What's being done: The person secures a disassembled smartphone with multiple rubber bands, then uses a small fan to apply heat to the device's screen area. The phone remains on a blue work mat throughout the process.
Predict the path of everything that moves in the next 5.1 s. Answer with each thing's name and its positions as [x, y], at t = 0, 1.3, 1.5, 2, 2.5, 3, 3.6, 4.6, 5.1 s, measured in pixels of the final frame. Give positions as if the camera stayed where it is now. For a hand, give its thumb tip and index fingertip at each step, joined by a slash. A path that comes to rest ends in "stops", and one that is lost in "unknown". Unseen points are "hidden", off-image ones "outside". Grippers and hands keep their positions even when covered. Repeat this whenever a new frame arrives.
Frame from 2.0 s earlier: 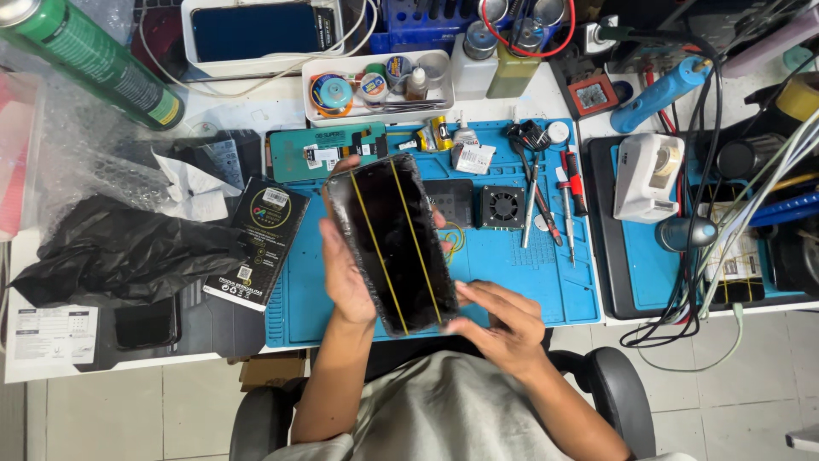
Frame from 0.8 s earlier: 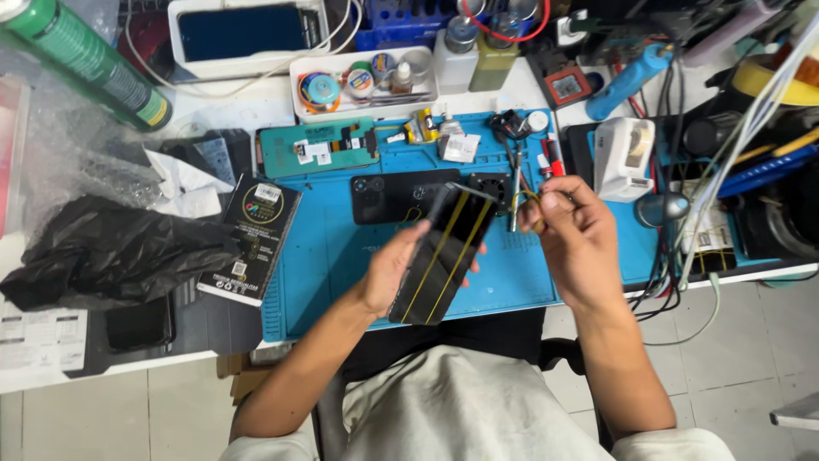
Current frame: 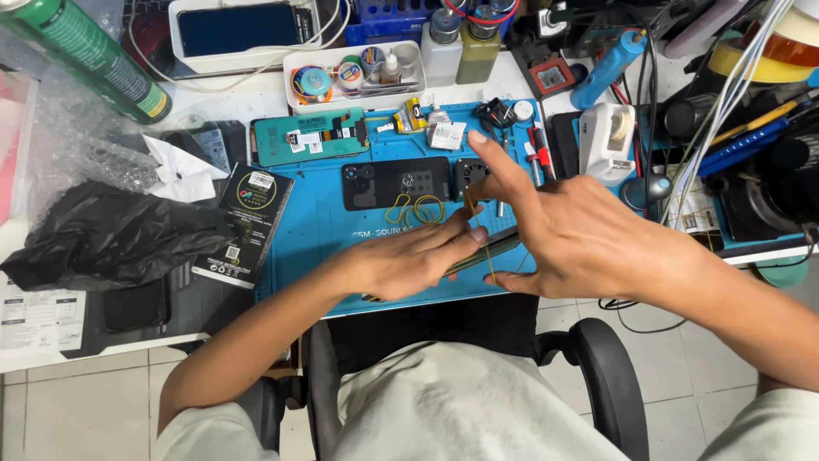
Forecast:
black smartphone: [463, 260] [429, 244] [429, 242] [430, 230] [439, 232] [400, 238] [397, 255] [380, 263] [378, 272]
yellow rubber band: [481, 237] [505, 205] [488, 202] [462, 207] [453, 211] [444, 215] [442, 232] [433, 256] [429, 260]
left hand: [478, 237]/[469, 210] [382, 196]/[470, 195] [374, 215]/[444, 167] [420, 218]/[432, 177] [435, 260]/[447, 217] [410, 191]/[446, 191] [417, 204]/[447, 258] [417, 220]/[422, 292] [407, 227]/[430, 291]
right hand: [502, 279]/[482, 131] [556, 207]/[601, 101] [499, 221]/[632, 107] [455, 207]/[455, 190] [466, 223]/[454, 218] [470, 227]/[485, 148] [475, 268]/[446, 195] [464, 288]/[445, 209] [466, 326]/[429, 220]

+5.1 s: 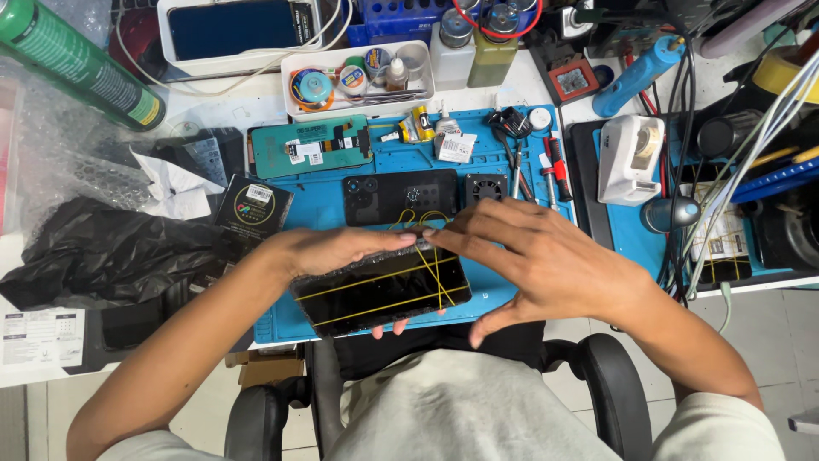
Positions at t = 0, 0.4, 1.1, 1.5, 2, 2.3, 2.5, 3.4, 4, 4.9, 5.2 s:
black smartphone: [383, 284] [385, 283] [347, 197] [348, 206] [384, 240] [413, 247] [421, 249] [454, 267] [433, 238] [441, 261] [425, 273]
yellow rubber band: [435, 273] [439, 268] [351, 144] [333, 153] [375, 186] [414, 186] [433, 194] [486, 242] [427, 187] hidden hidden
yellow rubber band: hidden hidden [440, 229] [436, 225] [444, 230] [515, 189] [557, 184] [476, 244] [529, 218] [461, 249] [449, 269]
left hand: [413, 240]/[435, 304] [412, 232]/[427, 309] [303, 154]/[377, 149] [293, 181]/[363, 158] [338, 207]/[403, 191] [379, 222]/[445, 213] [376, 213]/[452, 214] [423, 265]/[461, 219] [376, 224]/[477, 223] [427, 269]/[427, 238] [421, 256]/[436, 260]
right hand: [471, 343]/[436, 234] [461, 303]/[441, 223] [473, 246]/[460, 237] [440, 256]/[439, 250] [461, 230]/[458, 226] [550, 188]/[533, 169] [570, 183]/[571, 121] [499, 278]/[495, 82] [617, 223]/[667, 83] [465, 242]/[451, 232] [486, 261]/[455, 244]

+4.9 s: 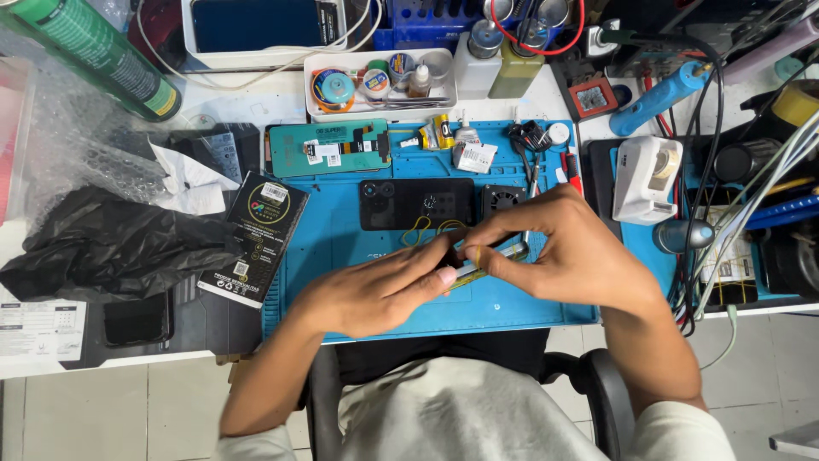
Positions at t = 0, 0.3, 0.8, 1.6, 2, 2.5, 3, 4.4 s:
black smartphone: [454, 271] [437, 282] [435, 288] [444, 284] [440, 286] [436, 282] [439, 279] [388, 244]
yellow rubber band: hidden hidden hidden [506, 263] [504, 270] [498, 263] [492, 255] [423, 201]
yellow rubber band: [480, 262] [460, 278] [465, 276] [471, 275] [468, 278] [462, 271] [467, 268] [404, 228]
left hand: [438, 278]/[436, 246] [434, 265]/[445, 268] [445, 237]/[466, 303] [440, 228]/[487, 284] [439, 238]/[477, 296] [441, 235]/[475, 289] [440, 232]/[470, 295] [364, 204]/[426, 242]
right hand: [483, 255]/[469, 244] [503, 274]/[471, 255] [498, 316]/[463, 231] [521, 302]/[459, 216] [508, 312]/[457, 222] [482, 316]/[453, 228] [506, 303]/[462, 217] [496, 250]/[488, 235]

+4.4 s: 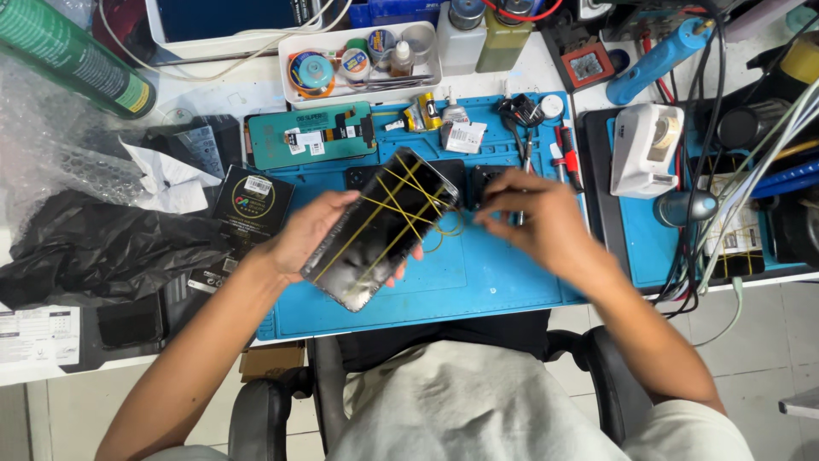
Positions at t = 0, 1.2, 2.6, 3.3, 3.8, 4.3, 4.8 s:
black smartphone: [380, 228] [397, 219] [467, 244] [478, 214] [428, 119] [476, 183] [520, 205]
yellow rubber band: [413, 183] [400, 166] hidden hidden hidden hidden hidden
yellow rubber band: [448, 224] [489, 219] [488, 240] [476, 213] [482, 196] [573, 177] [611, 205]
left hand: [353, 188]/[419, 224] [347, 209]/[426, 202] [453, 258]/[466, 221] [449, 231]/[449, 203] [408, 153]/[390, 129] [438, 217]/[409, 194] [456, 212]/[450, 203]
right hand: [490, 230]/[482, 215] [501, 218]/[490, 209] [489, 255]/[492, 157] [501, 235]/[581, 61] [557, 223]/[611, 118] [546, 158]/[747, 132] [571, 246]/[605, 135]

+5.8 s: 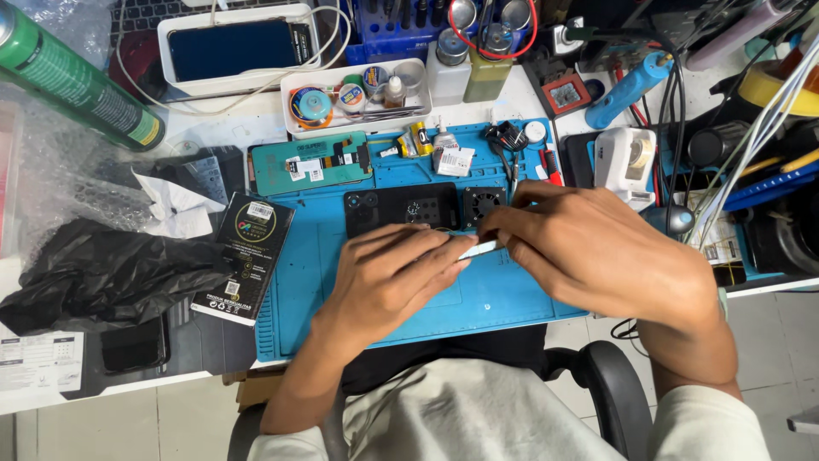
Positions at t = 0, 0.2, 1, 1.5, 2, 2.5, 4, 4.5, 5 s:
black smartphone: [471, 251] [463, 255] [457, 251] [467, 261] [469, 233] [454, 200] [430, 204] [421, 216] [432, 237]
yellow rubber band: hidden hidden hidden hidden hidden hidden [369, 187] [371, 204] [373, 223]
yellow rubber band: hidden hidden hidden hidden hidden hidden [394, 191] [398, 205] [402, 221]
yellow rubber band: hidden hidden [474, 246] [480, 257] [475, 236] [465, 203] [433, 204] [431, 216] [438, 238]
left hand: [465, 266]/[469, 238] [464, 269]/[478, 232] [450, 248]/[443, 212] [448, 253]/[450, 215] [483, 267]/[466, 258] [468, 236]/[454, 228] [398, 249]/[416, 221] [437, 270]/[423, 201] [429, 280]/[409, 192]
right hand: [517, 246]/[499, 226] [525, 244]/[493, 225] [484, 289]/[474, 198] [505, 298]/[485, 209] [494, 280]/[499, 178] [486, 251]/[493, 169] [458, 257]/[464, 158] [448, 264]/[465, 168] [449, 283]/[452, 186]

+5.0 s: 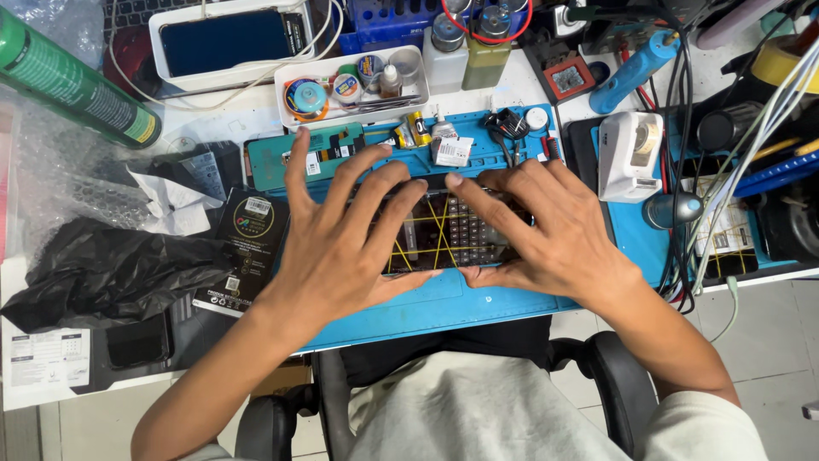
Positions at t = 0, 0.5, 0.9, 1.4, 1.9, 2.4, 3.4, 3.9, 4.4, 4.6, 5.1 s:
black smartphone: [435, 232] [444, 229] [446, 240] [450, 244] [456, 245] [454, 238] [455, 241] [390, 280] [302, 262] [322, 261] [351, 250]
yellow rubber band: [376, 218] [379, 238] hidden hidden hidden hidden hidden [321, 276] [254, 230] [291, 216] [330, 194]
yellow rubber band: [405, 216] [410, 233] [410, 247] hidden hidden hidden hidden [360, 279] [280, 248] [310, 242] [342, 225]
yellow rubber band: [442, 233] [457, 231] [460, 241] [460, 248] [463, 245] [464, 242] [468, 245] [418, 282] [320, 275] [336, 279] [355, 268]
yellow rubber band: [419, 249] [419, 249] [419, 249] [419, 249] [419, 249] [419, 249] [419, 249] [419, 249] [419, 249] [404, 252] [449, 258]
left hand: [432, 275]/[413, 187] [418, 290]/[390, 180] [406, 285]/[419, 199] [412, 278]/[441, 220] [440, 277]/[457, 212] [436, 277]/[437, 205] [450, 281]/[438, 196] [363, 380]/[369, 207] [242, 293]/[317, 210] [267, 263]/[346, 207] [298, 238]/[374, 199]
right hand: [453, 278]/[455, 180] [467, 268]/[478, 190] [473, 272]/[482, 204] [471, 269]/[487, 212] [463, 274]/[483, 205] [466, 279]/[493, 198] [472, 275]/[503, 204] [426, 339]/[500, 211] [430, 249]/[430, 237] [412, 268]/[413, 253] [462, 239]/[463, 214]

